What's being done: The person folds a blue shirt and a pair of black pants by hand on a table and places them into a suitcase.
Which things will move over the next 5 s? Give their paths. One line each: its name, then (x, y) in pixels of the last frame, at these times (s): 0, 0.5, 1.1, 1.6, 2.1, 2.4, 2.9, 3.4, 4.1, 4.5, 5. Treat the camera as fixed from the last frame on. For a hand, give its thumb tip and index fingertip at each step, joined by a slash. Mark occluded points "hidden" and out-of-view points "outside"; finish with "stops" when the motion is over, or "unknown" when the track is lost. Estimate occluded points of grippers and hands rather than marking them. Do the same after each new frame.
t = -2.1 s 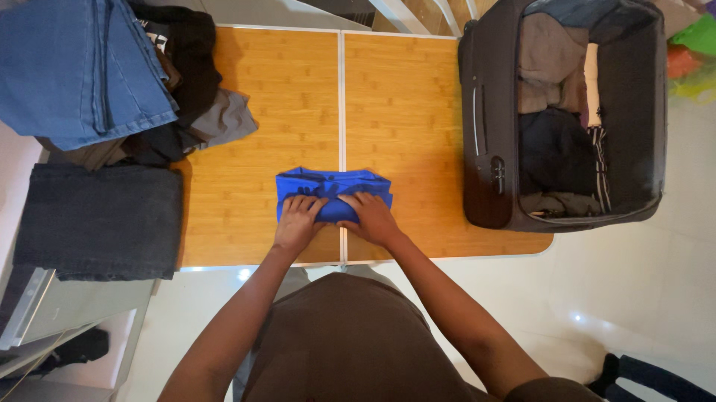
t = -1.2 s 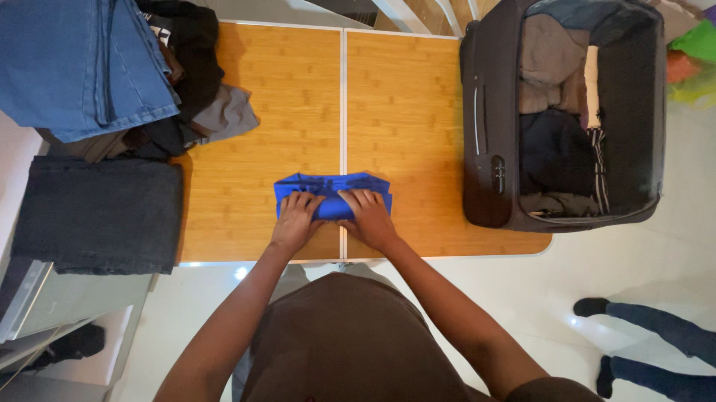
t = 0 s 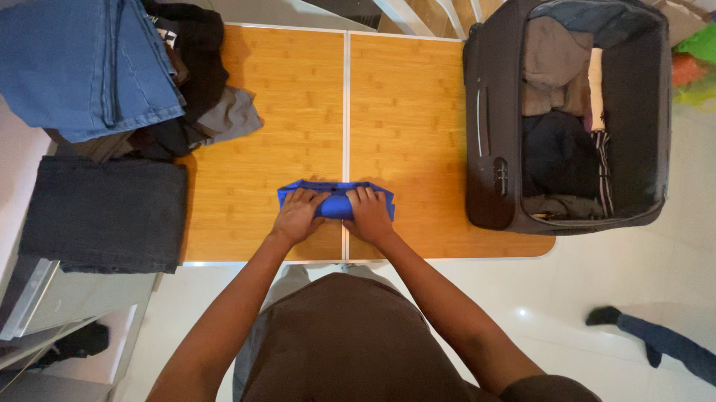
blue shirt: (336, 202) (336, 204) (337, 202) (335, 204) (335, 210) (337, 214) (336, 208) (343, 195) (361, 199) (382, 209) (411, 217)
left hand: (325, 220)/(328, 193) (323, 218)/(330, 194) (327, 218)/(330, 191) (326, 222)/(324, 190) (322, 221)/(321, 198) (322, 226)/(324, 200) (333, 228)/(329, 194) (342, 191)/(321, 164) (372, 183)/(368, 180) (394, 190)/(392, 182) (428, 192)/(425, 194)
right hand: (345, 223)/(348, 193) (345, 223)/(348, 196) (343, 213)/(346, 193) (340, 215)/(344, 195) (344, 220)/(349, 198) (343, 231)/(342, 201) (335, 222)/(337, 194) (347, 209)/(355, 188) (371, 200)/(377, 183) (390, 209)/(393, 198) (423, 218)/(418, 207)

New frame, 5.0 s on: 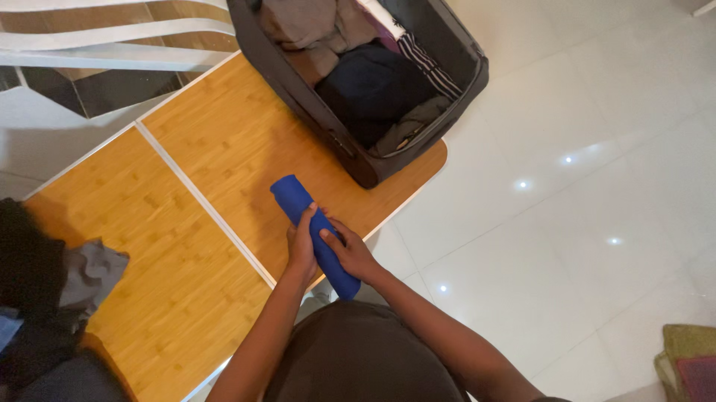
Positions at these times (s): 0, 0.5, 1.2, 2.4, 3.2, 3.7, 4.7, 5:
blue shirt: (317, 237) (368, 191) (422, 117) (396, 97) (405, 8) (383, 7) stops
left hand: (312, 207)/(316, 207) (344, 169)/(349, 172) (391, 122)/(356, 114) (375, 111)/(351, 105) (387, 45)/(367, 42) (370, 44)/(365, 47) (351, 60)/(318, 30) (350, 61)/(317, 34)
right hand: (323, 232)/(319, 222) (359, 198)/(353, 183) (408, 137)/(391, 129) (392, 113)/(377, 110) (393, 28)/(393, 14) (374, 45)/(371, 16) (380, 43)/(369, 16) (371, 46)/(371, 14)

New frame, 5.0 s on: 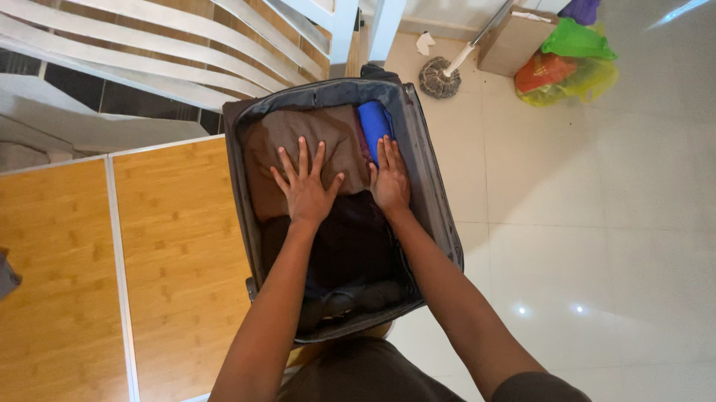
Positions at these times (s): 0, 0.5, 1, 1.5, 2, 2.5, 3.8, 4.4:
blue shirt: (384, 152) (385, 154) (383, 156) (381, 158) (395, 166) stops
left hand: (343, 176)/(321, 143) (341, 176)/(321, 143) (341, 176)/(320, 143) (337, 179)/(318, 144) (326, 183)/(313, 148) (317, 177)/(284, 154) (163, 313)/(132, 286) (146, 368)/(118, 347)
right hand: (373, 164)/(382, 139) (367, 163)/(368, 135) (368, 142)/(368, 119) (363, 142)/(366, 122) (320, 171)/(343, 140) (325, 170)/(346, 141) (169, 299)/(171, 259) (154, 351)/(147, 322)

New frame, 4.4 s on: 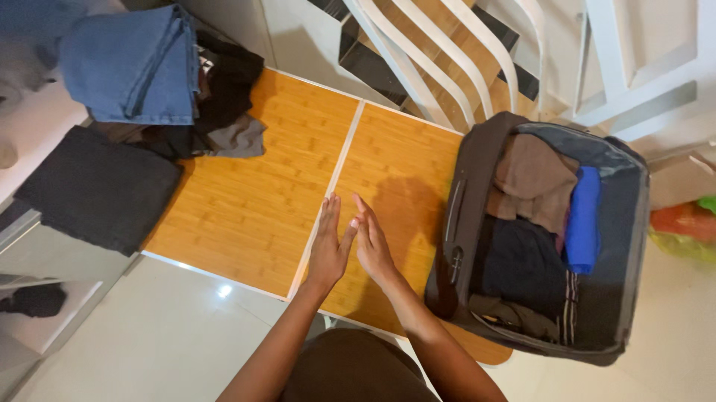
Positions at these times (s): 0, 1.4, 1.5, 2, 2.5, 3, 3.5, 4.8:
black pants: (101, 189) (101, 189) (101, 189) (97, 196) (70, 184) outside (153, 84) (285, 182)
left hand: (355, 223)/(335, 198) (77, 210)/(69, 217) (55, 212)/(51, 216) (45, 213)/(62, 210) (46, 187)/(35, 178) outside (74, 112)/(65, 93) (294, 244)/(307, 243)
right hand: (358, 217)/(357, 196) (172, 224)/(179, 228) (172, 222)/(178, 226) (173, 216)/(175, 219) (173, 218)/(175, 222) (214, 197)/(214, 199) (309, 145)/(293, 127) (291, 165)/(305, 154)

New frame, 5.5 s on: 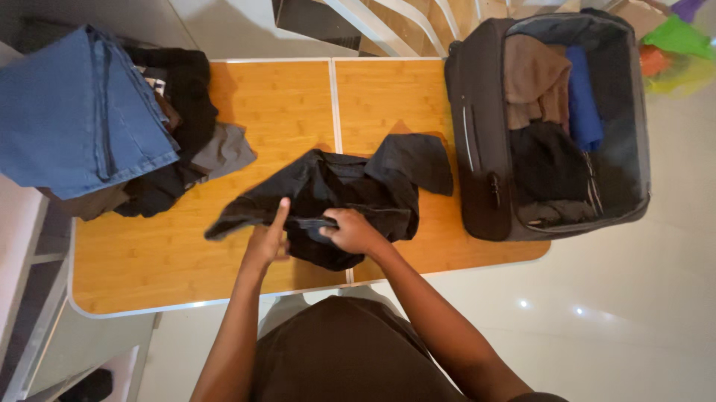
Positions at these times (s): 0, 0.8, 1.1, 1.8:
black pants: (338, 203) (356, 240) (348, 239) (365, 220)
left hand: (291, 213)/(287, 237) (322, 261)/(354, 244) (312, 242)/(334, 206) (265, 192)/(264, 190)
right hand: (323, 232)/(327, 221) (375, 252)/(337, 209) (387, 238)/(364, 206) (409, 188)/(405, 163)

